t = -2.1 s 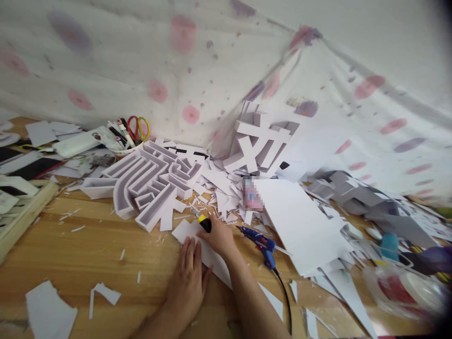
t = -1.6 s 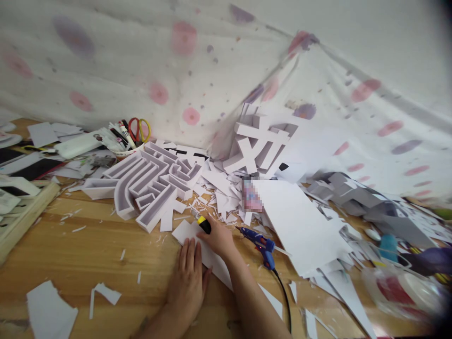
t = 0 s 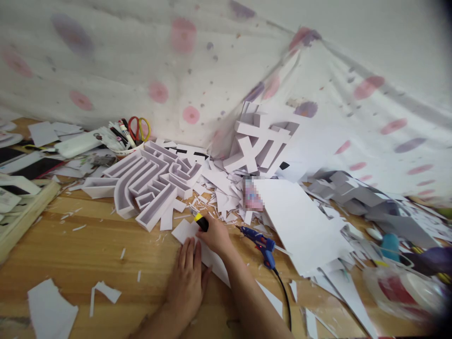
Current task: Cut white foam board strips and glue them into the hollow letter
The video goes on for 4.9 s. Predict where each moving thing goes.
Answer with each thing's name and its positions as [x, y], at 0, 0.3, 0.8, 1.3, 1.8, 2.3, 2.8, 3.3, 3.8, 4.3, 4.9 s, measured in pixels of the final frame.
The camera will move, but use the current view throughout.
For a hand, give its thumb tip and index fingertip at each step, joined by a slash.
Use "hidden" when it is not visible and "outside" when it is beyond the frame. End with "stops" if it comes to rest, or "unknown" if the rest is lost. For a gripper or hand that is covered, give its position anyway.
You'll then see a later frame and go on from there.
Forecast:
yellow and black utility knife: [202, 221] [202, 223] [204, 222] [205, 222] [208, 224] [204, 228] [203, 228] [208, 231] [214, 237] [221, 236] [203, 228]
long white foam board strip: [218, 266] [218, 267] [222, 267] [222, 266] [225, 267] [224, 270] [227, 272] [230, 273] stops
left hand: [206, 264]/[200, 244] [207, 264]/[200, 243] [185, 251]/[201, 235] [188, 252]/[201, 242] [201, 255]/[202, 237] stops
right hand: [199, 233]/[199, 220] [199, 233]/[199, 220] [204, 232]/[201, 221] [204, 232]/[202, 221] [206, 234]/[206, 225] [207, 235]/[202, 222] [209, 233]/[202, 221] [215, 237]/[205, 224] [224, 246]/[213, 231] [226, 244]/[218, 228] [208, 233]/[201, 223]

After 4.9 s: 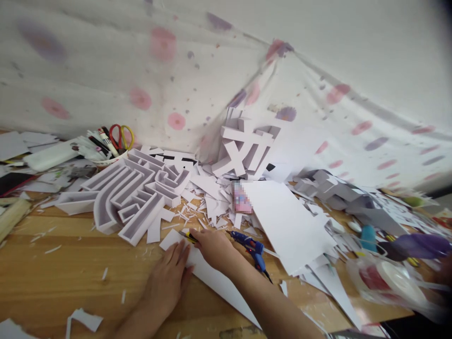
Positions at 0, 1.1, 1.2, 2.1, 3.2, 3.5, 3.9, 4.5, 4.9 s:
yellow and black utility knife: [192, 237] [208, 251] [209, 250] [217, 241] [201, 246] [197, 244] [201, 240] [205, 234] [199, 237]
long white foam board strip: [220, 284] [223, 290] [224, 291] [215, 264] [189, 217] stops
small white foam board panel: hidden hidden hidden [183, 249] [173, 250] [169, 247] [167, 245] [161, 244] [155, 256]
left hand: [191, 264]/[190, 247] [191, 264]/[190, 247] [191, 264]/[190, 247] [184, 264]/[173, 236] [178, 272]/[161, 228] [171, 242]/[169, 236] [170, 239]/[169, 234] [167, 236]/[167, 230] [165, 236]/[162, 245]
right hand: [197, 243]/[190, 232] [217, 259]/[205, 244] unknown

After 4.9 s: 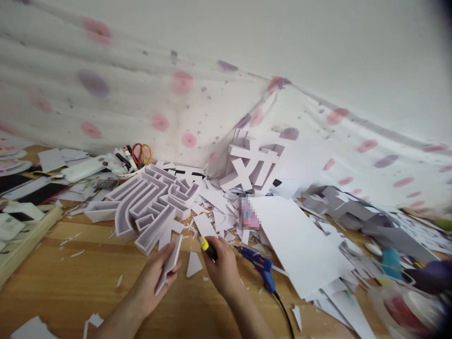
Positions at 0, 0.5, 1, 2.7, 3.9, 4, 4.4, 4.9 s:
yellow and black utility knife: [208, 249] [189, 270] [196, 254] [193, 276] [201, 251] [205, 246] [200, 254] [197, 260]
small white foam board panel: [169, 263] [169, 265] [168, 272] [171, 267] [171, 284] [170, 287] [155, 269] [159, 280]
left hand: [179, 244]/[175, 254] [179, 243]/[174, 258] [178, 246]/[176, 264] [175, 239]/[173, 258] [182, 250]/[175, 270] [181, 253]/[178, 268] [173, 257]/[174, 258] [168, 268]/[176, 253]
right hand: [205, 252]/[201, 244] [192, 273]/[190, 266] [199, 257]/[195, 251] [196, 280]/[194, 276] [202, 254]/[201, 253] [203, 250]/[204, 249] [199, 261]/[202, 253] [194, 267]/[197, 258]

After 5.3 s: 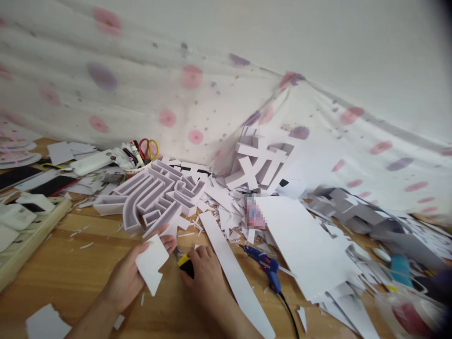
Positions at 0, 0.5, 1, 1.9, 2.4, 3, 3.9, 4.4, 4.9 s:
yellow and black utility knife: [186, 266] [195, 278] [204, 292] stops
small white foam board panel: [152, 263] [172, 255] [170, 242] [171, 236] [170, 239] stops
left hand: [154, 239]/[164, 227] [166, 234]/[167, 227] [153, 231]/[161, 224] [167, 224]/[168, 229] [171, 226]/[171, 224] [172, 226]/[172, 223] [168, 268]/[169, 247] [165, 271]/[168, 251] [163, 270]/[167, 256]
right hand: [183, 273]/[184, 260] [178, 254]/[183, 267] [173, 248]/[173, 258] [169, 248]/[170, 254] [168, 250]/[170, 257] [166, 250]/[170, 258] [165, 245]/[172, 255] [165, 247]/[170, 259] [163, 248]/[168, 259]

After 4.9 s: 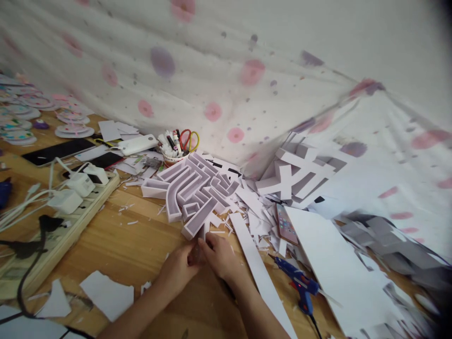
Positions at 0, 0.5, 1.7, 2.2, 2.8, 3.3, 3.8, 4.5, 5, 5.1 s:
yellow and black utility knife: [229, 289] [229, 289] [239, 256] [217, 267] [219, 267] [219, 266] [219, 267] [224, 274] [232, 286] [233, 287]
small white foam board panel: [203, 232] [206, 230] [215, 261] [215, 258] [216, 257] [216, 257] [217, 257] stops
left hand: [199, 260]/[201, 247] [200, 259]/[200, 238] [206, 263]/[209, 249] [212, 277]/[208, 267] [208, 272]/[208, 266] [207, 273]/[208, 265] [208, 275]/[215, 273] stops
right hand: [201, 239]/[207, 252] [205, 236]/[211, 250] [241, 261]/[236, 249] [222, 277]/[219, 258] [224, 277]/[219, 258] [223, 277]/[219, 257] [233, 278]/[220, 255] [242, 290]/[225, 265] [250, 303]/[232, 276] [249, 304]/[235, 278]

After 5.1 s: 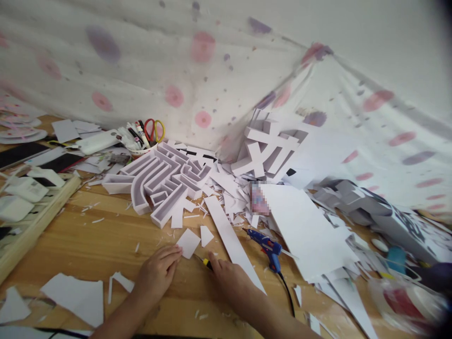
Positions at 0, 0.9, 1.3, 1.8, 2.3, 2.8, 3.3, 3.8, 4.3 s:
yellow and black utility knife: [208, 264] hidden hidden hidden [214, 262] [214, 262] [214, 262] [214, 262] [206, 246]
small white foam board panel: [188, 243] [187, 243] [188, 240] [189, 239] [193, 229] [179, 220] [170, 221] [174, 229] [184, 227]
L-shaped foam offcut: hidden hidden [172, 242] [173, 243] [168, 242] [154, 247] stops
left hand: [177, 256]/[185, 254] [179, 255]/[176, 238] [178, 238]/[179, 238] [182, 238]/[183, 235] [175, 238]/[172, 235] [160, 232]/[161, 223] [153, 211]/[158, 207] [171, 212]/[174, 209] [184, 211]/[184, 224]
right hand: [221, 275]/[209, 255] [197, 236]/[196, 243] [196, 230]/[198, 240] [191, 234]/[190, 241] [193, 232]/[195, 237] [188, 220]/[194, 226] [169, 219]/[175, 222] [177, 223]/[185, 227] [204, 256]/[208, 240]

